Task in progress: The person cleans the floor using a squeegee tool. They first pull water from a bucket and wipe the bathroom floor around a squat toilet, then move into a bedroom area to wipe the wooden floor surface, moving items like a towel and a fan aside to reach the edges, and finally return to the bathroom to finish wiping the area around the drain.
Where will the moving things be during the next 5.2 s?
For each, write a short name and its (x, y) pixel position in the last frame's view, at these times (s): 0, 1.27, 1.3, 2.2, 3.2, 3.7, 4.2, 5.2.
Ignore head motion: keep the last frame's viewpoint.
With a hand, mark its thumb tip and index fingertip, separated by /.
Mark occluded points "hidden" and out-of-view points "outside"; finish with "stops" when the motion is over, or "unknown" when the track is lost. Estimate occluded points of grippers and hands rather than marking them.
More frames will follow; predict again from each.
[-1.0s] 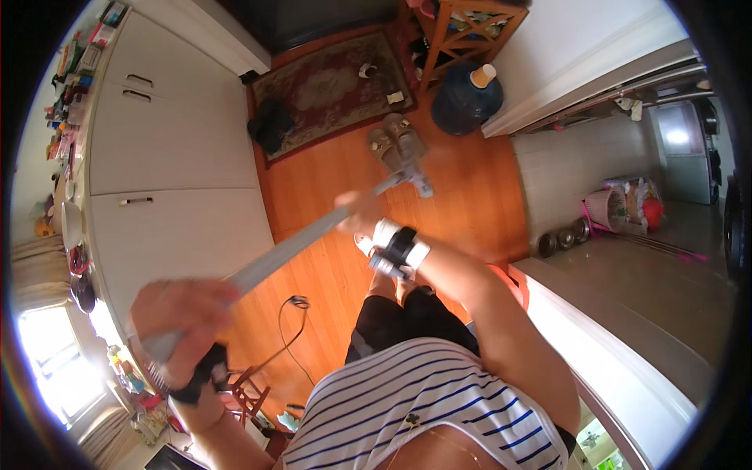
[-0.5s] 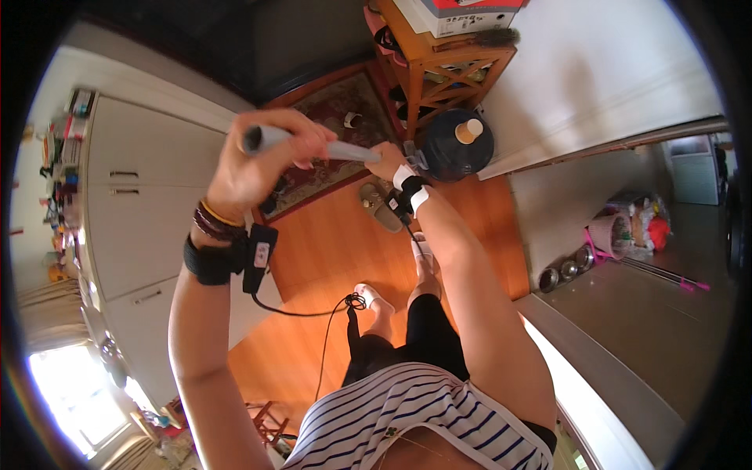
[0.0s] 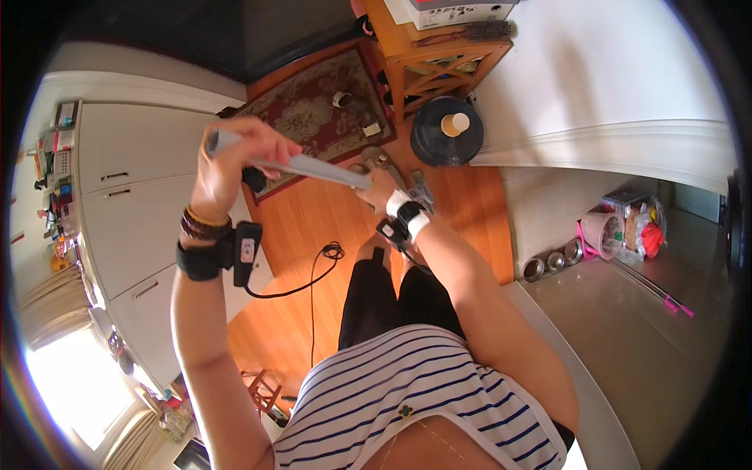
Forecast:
gray long-handled floor squeegee: (335, 175) (292, 316) (295, 317) (353, 355) (297, 367) (294, 443) (260, 343) (245, 406)
beige slipper: (360, 179) (284, 211) stops
beige slipper: (382, 163) (321, 197) stops
left hand: (263, 138)/(265, 158) (251, 392)/(257, 392) (253, 398)/(260, 397) (327, 422)/(327, 418) (298, 419)/(300, 419) outside (257, 391)/(256, 391) (235, 443)/(238, 442)
right hand: (359, 189)/(368, 182) (321, 281)/(323, 276) (324, 280)/(325, 275) (375, 318)/(376, 313) (304, 326)/(302, 324) (313, 420)/(312, 418) (271, 301)/(266, 300) (263, 380)/(260, 377)

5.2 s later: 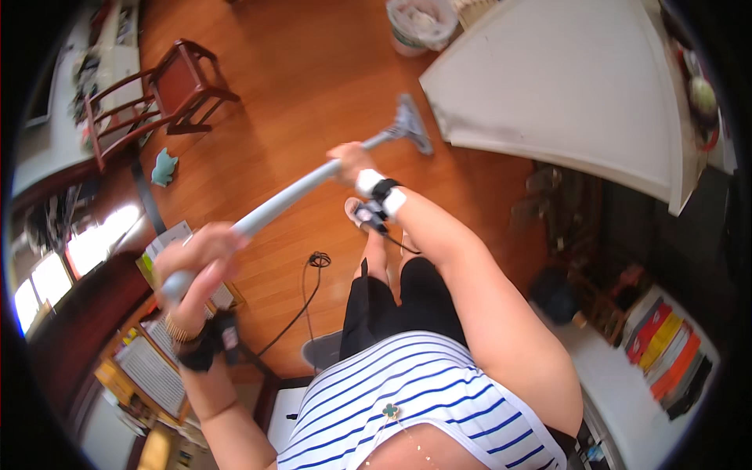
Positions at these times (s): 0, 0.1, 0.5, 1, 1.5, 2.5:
gray long-handled floor squeegee: (303, 187) (249, 203) (345, 230) (276, 148) (300, 47) outside
left hand: (220, 277)/(222, 274) (169, 308)/(170, 309) (249, 302)/(248, 296) (166, 230)/(168, 217) (209, 4)/(213, 24) unknown
right hand: (327, 175)/(331, 167) (274, 192)/(278, 181) (364, 223)/(369, 222) (298, 136)/(305, 140) (334, 70)/(335, 72) outside

